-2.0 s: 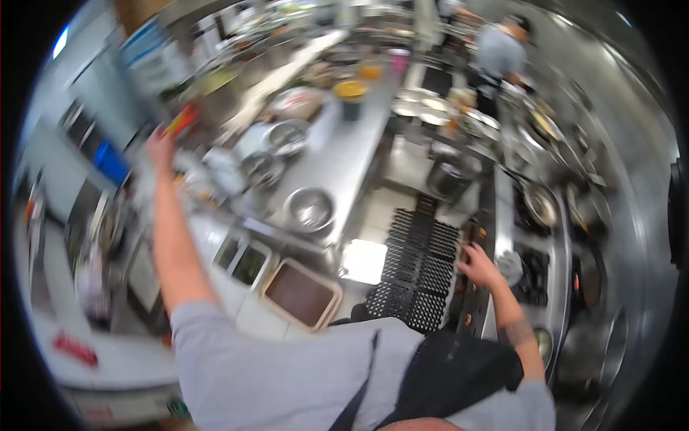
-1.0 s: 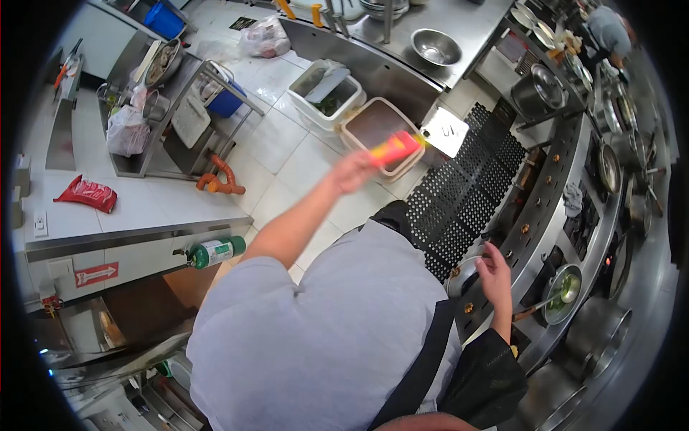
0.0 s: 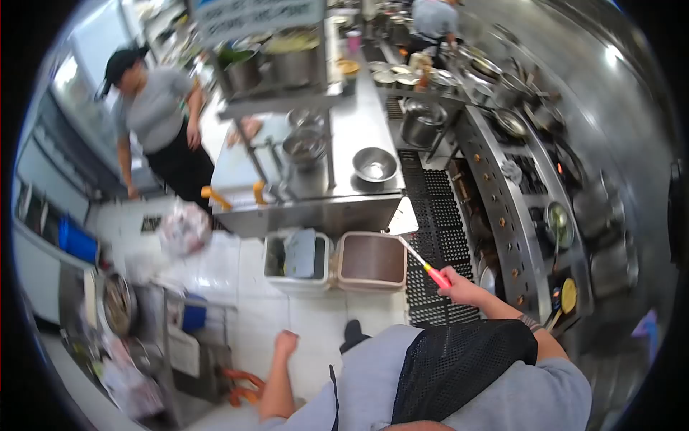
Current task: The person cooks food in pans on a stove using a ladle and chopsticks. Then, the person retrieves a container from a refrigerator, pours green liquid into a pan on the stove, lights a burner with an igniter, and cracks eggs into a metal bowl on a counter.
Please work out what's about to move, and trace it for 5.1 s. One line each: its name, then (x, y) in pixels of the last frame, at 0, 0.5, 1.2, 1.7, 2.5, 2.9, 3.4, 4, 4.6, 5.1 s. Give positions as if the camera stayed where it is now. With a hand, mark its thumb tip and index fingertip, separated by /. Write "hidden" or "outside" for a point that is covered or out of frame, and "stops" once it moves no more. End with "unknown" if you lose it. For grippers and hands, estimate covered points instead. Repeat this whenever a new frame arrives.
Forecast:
red and yellow utility lighter: (435, 275) (491, 324) (549, 294) (552, 258) (550, 257) (545, 288) (528, 298) (462, 258) (250, 94) (282, 82)
brass stove knob: (515, 273) (515, 273) (515, 273) (493, 234) (498, 229) stops
left hand: (298, 334)/(292, 336) (408, 271)/(414, 265) (476, 250)/(474, 244) (501, 227)/(496, 229) (504, 222)/(502, 226) (504, 223)/(501, 226) (492, 244)/(485, 243) (480, 271)/(465, 259) (238, 120)/(231, 124) (240, 89)/(226, 95)
right hand: (439, 292)/(441, 276) (494, 326)/(489, 331) (557, 289)/(553, 288) (556, 251)/(552, 254) (554, 252)/(550, 254) (551, 286)/(544, 286) (534, 292)/(528, 296) (493, 280)/(480, 264) (456, 291)/(453, 292) (560, 275)/(548, 269)

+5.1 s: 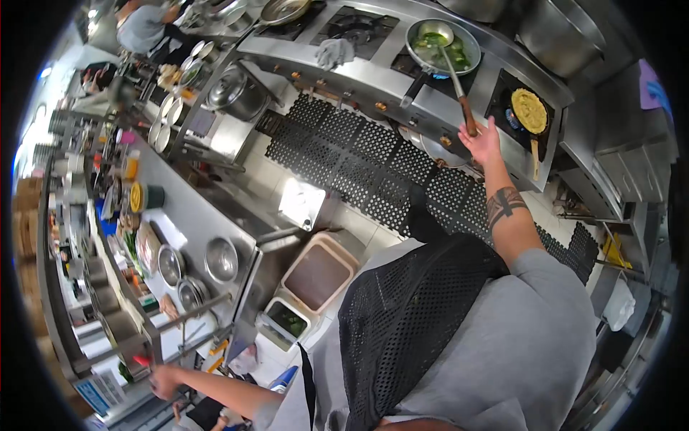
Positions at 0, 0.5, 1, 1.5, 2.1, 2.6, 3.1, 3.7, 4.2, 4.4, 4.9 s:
metal ladle with wooden handle: (453, 78) (478, 68) (480, 67) (458, 76) (486, 65) (471, 79) (486, 58) (472, 80) (480, 80) (467, 63) (460, 66)
left hand: (146, 375)/(151, 383) (360, 126)/(353, 113) (412, 98)/(412, 105) (410, 99)/(410, 105) (418, 102)/(420, 110) (420, 97)/(422, 109) (407, 96)/(408, 107) stops
right hand: (496, 120)/(474, 123) (507, 110)/(504, 93) (509, 115)/(504, 87) (457, 106)/(468, 98) (517, 105)/(513, 84) (498, 95)/(490, 92) (503, 115)/(509, 93) (504, 106)/(499, 97) (510, 110)/(505, 100) (488, 108)/(488, 86) (475, 108)/(477, 95)

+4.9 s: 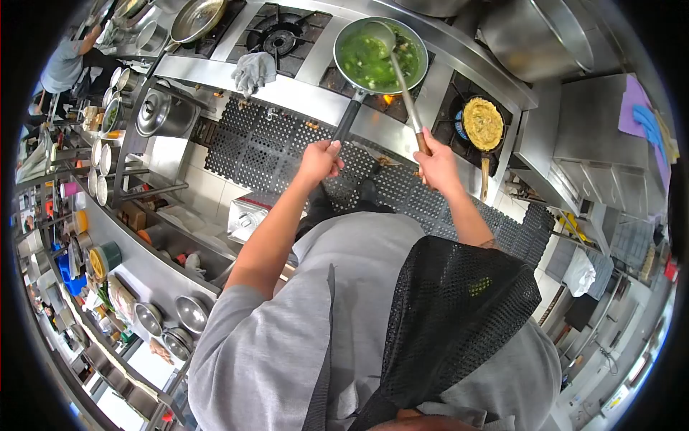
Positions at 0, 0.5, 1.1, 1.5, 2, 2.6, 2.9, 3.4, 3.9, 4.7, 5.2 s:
metal ladle with wooden handle: (403, 86) (428, 94) (443, 76) (425, 82) (372, 100) (399, 113) (399, 113) (399, 113) (399, 113) hidden hidden
left hand: (339, 142)/(340, 154) (339, 143)/(340, 154) (338, 145)/(340, 154) (308, 232)/(306, 231) (322, 332)/(323, 332) (361, 379)/(363, 378) (346, 383)/(347, 379) (351, 366)/(353, 368) (218, 336)/(201, 335) (169, 338)/(170, 339) (167, 346)/(171, 350)
right hand: (416, 157)/(421, 134) (454, 155)/(454, 129) (467, 171)/(471, 139) (438, 156)/(438, 152) (376, 161)/(374, 139) (305, 372)/(288, 368) (227, 370)/(223, 365) (331, 354)/(323, 343) (328, 297)/(321, 286) (170, 192)/(167, 188) (118, 206)/(120, 204)

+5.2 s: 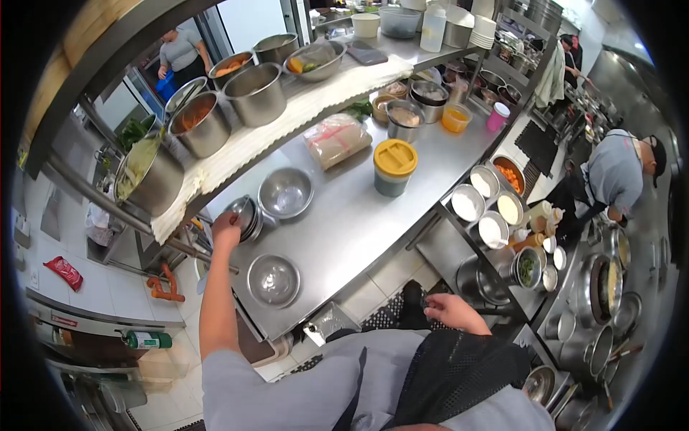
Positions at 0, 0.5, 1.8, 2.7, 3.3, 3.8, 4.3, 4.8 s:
small steel mixing bowl: (239, 214) (225, 220) (320, 239) stops
white paper tub: hidden (415, 3) (415, 3) (411, 3) (373, 2) (380, 19) (395, 25) (406, 43)
left hand: (240, 220)/(234, 219) (222, 219)/(218, 218) (346, 255)/(341, 250) (400, 36)/(392, 27) (395, 30)/(384, 31) (399, 26)/(371, 7) (414, 21)/(390, 10) (412, 50)/(400, 25)
right hand: (428, 311)/(430, 300) (466, 127)/(460, 126) (489, 35)/(483, 34) outside outside (408, 9)/(402, 7) outside (412, 16)/(405, 15)

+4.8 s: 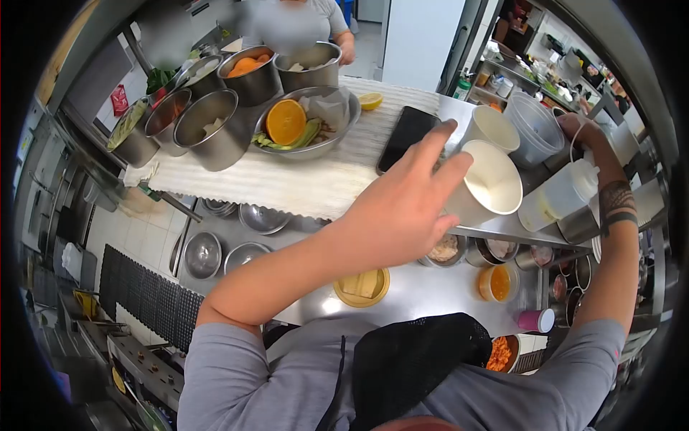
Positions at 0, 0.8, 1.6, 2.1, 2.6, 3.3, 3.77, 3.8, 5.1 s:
left hand: (451, 218)/(469, 160) (290, 278)/(284, 258) (280, 284)/(278, 272) (277, 287)/(277, 278) (279, 291)/(280, 283) (283, 305)/(284, 298) (277, 310)/(278, 304) (277, 310)/(278, 304) (291, 298)/(292, 293)
right hand: (562, 136)/(555, 127) (573, 152)/(565, 140) (566, 137)/(565, 138) (559, 138)/(560, 139) (559, 134)/(561, 136) (572, 133)/(567, 135) (569, 131)/(565, 133) (569, 131)/(565, 133) (577, 120)/(570, 125)

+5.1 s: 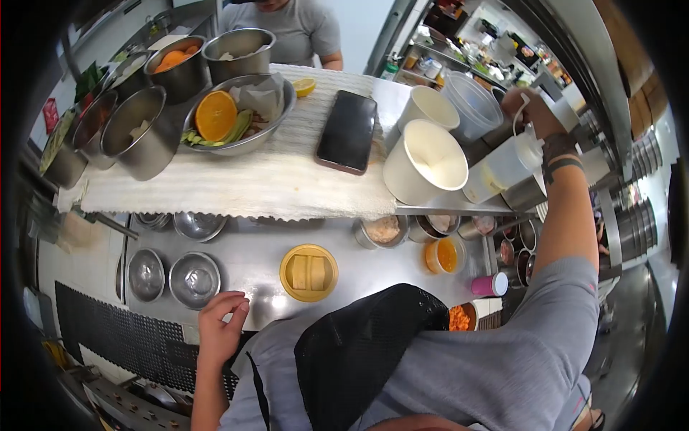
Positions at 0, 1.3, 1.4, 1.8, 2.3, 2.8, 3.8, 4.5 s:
brass stove knob: (150, 422) (150, 422) (150, 422) (165, 422) (169, 422) (172, 423) (172, 423) hidden
white egg: hidden hidden hidden hidden hidden (259, 385) (171, 329) (130, 296)
white egg: hidden hidden hidden hidden hidden (270, 399) (206, 337) (185, 300)
left hand: (245, 306)/(245, 301) (199, 382)/(201, 385) (180, 387)/(183, 391) (168, 422)/(180, 421) (172, 422)/(181, 419) (175, 399)/(182, 398) (175, 331)/(173, 318) (137, 295)/(131, 294)
right hand: (516, 97)/(509, 102) (306, 297)/(309, 280) (298, 319)/(302, 303) (272, 377)/(281, 365) (274, 392)/(279, 380) (259, 394)/(262, 387) (199, 333)/(202, 328) (179, 303)/(182, 294)

